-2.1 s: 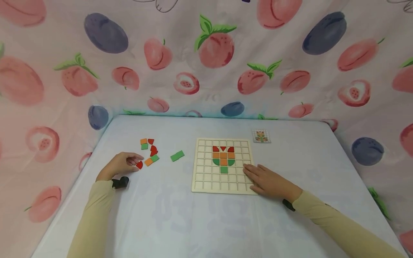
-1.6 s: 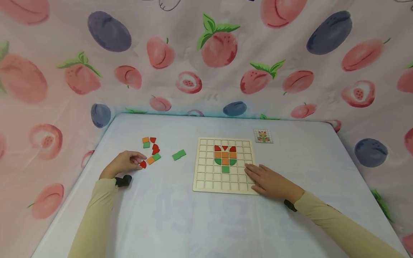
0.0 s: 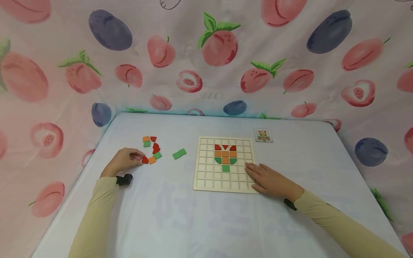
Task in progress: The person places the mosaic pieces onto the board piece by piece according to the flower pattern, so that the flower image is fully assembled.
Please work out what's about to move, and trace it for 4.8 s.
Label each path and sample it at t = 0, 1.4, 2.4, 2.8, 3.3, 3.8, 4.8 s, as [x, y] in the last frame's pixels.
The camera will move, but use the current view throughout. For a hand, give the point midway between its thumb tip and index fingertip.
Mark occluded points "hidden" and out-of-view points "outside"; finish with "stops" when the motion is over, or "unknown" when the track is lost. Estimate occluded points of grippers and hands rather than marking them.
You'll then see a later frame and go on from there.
red quarter-circle tile: [145, 160] [163, 156] [206, 161] [214, 166] [217, 167] stops
left hand: [145, 160] [164, 156] [207, 160] [215, 165] [218, 168] [217, 167] [208, 160]

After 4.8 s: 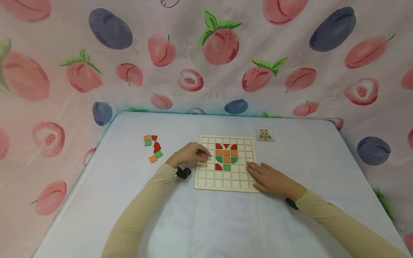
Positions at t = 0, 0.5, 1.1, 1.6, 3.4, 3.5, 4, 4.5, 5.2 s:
red quarter-circle tile: [157, 149] [157, 149] [157, 149] [157, 149] [153, 151] [152, 151] [150, 152] [150, 151] [147, 149]
left hand: [209, 159] [176, 144] [155, 149] [157, 150] [153, 152] stops

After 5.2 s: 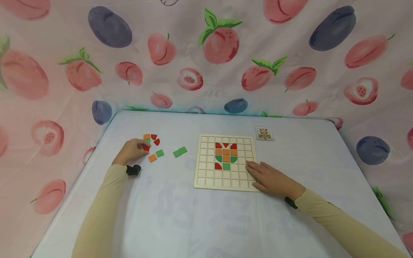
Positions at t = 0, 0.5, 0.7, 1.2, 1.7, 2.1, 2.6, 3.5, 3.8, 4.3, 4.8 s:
red quarter-circle tile: [146, 148] [145, 149] [145, 149] [145, 149] [147, 148] [156, 144] [179, 147] [214, 159] [221, 162] [228, 163] [230, 163]
left hand: [151, 150] [148, 149] [147, 149] [145, 150] [148, 149] [157, 145] [180, 148] [216, 160] [222, 162] [229, 164] [231, 164]

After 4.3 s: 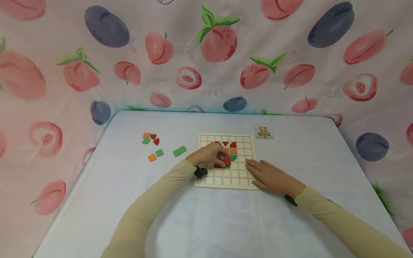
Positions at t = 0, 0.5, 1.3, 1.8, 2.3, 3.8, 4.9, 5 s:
red quarter-circle tile: [227, 162] [229, 162] [233, 164] stops
left hand: [228, 162] [231, 162] [235, 166] [236, 167] [236, 167] [188, 145] [180, 152] [180, 153]

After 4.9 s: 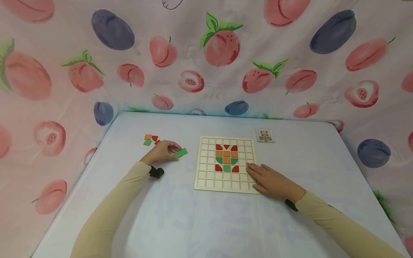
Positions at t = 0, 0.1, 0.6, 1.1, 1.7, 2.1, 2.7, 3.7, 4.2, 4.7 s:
green square tile: [178, 154] [178, 154] [177, 153] [176, 153] [176, 153] [189, 154] [215, 166] [211, 167] stops
left hand: [182, 154] [181, 155] [178, 154] [177, 154] [177, 153] [190, 155] [214, 167] [211, 167] [212, 167] [201, 155]

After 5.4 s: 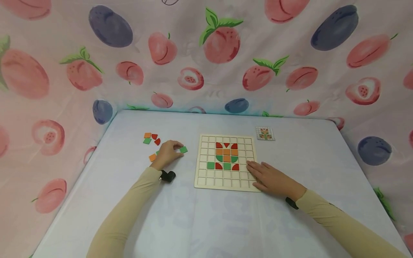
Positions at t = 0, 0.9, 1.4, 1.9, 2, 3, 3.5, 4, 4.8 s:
green square tile: [183, 150] [184, 148] [196, 150] [219, 158] [222, 159] [242, 166] stops
left hand: [185, 151] [185, 150] [197, 150] [219, 159] [222, 160] [242, 167] [244, 167] [241, 165] [184, 146]

